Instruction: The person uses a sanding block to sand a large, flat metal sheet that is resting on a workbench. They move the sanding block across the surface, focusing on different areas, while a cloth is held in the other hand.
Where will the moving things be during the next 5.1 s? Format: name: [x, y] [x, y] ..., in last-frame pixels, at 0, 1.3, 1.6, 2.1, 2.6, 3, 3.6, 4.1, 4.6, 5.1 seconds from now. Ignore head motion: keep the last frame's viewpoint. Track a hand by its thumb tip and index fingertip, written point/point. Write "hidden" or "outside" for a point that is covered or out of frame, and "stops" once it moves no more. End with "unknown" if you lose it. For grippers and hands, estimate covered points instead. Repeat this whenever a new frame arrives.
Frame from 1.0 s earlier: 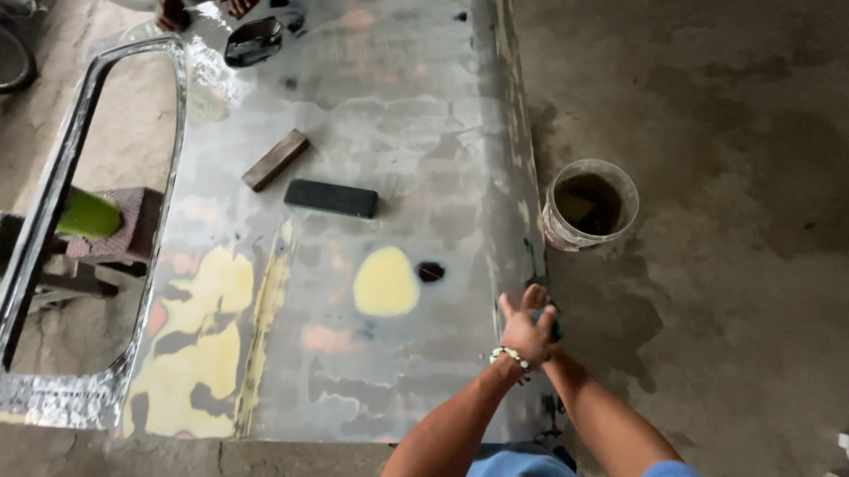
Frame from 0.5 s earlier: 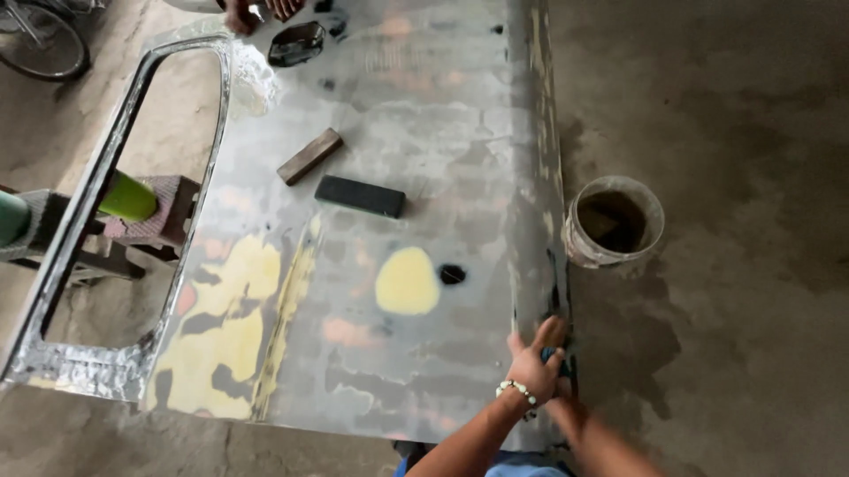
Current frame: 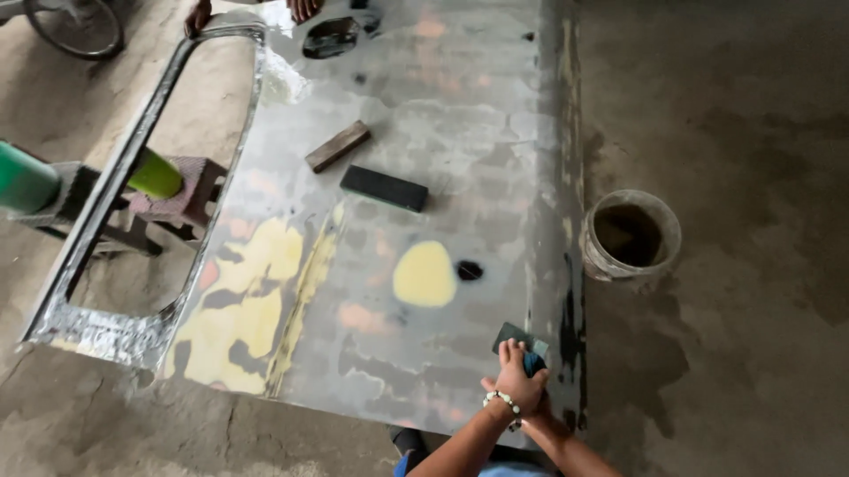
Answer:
dark sandpaper pad: [519, 342] [420, 311] [387, 295] [373, 299] [355, 301] [365, 290] [381, 252] [372, 263] [376, 276] [379, 252]
blue cloth: [532, 363] [390, 354] [358, 348] [325, 338] [322, 321] [326, 315] [330, 312] stops
left hand: [544, 372]/[524, 340] [401, 357]/[388, 356] [365, 349]/[356, 346] [333, 347]/[318, 328] [335, 333]/[311, 303] [338, 333]/[323, 295] [340, 331]/[324, 294] [335, 327]/[320, 291] stops
right hand: [499, 375]/[517, 341] [399, 350]/[408, 314] [360, 330]/[371, 296] [356, 326]/[364, 293] [342, 319]/[347, 287] [345, 311]/[353, 279] [354, 287]/[364, 253] [346, 297]/[357, 262] [350, 310]/[361, 273] [355, 282]/[363, 251]

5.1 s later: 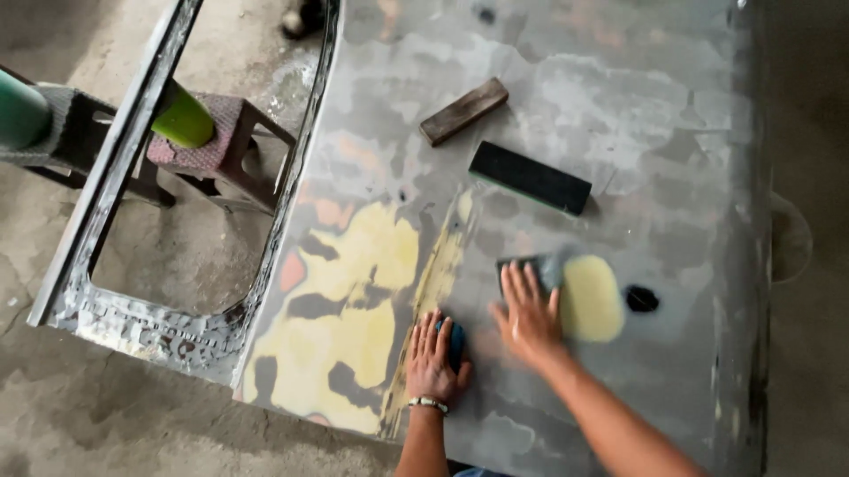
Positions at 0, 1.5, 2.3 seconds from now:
dark sandpaper pad: [528, 276] [490, 318] [447, 338]
left hand: [464, 365]/[446, 317] [474, 358]/[444, 314] [463, 346]/[443, 314]
right hand: [491, 311]/[504, 272] [474, 368]/[470, 340] [498, 320]/[510, 282]

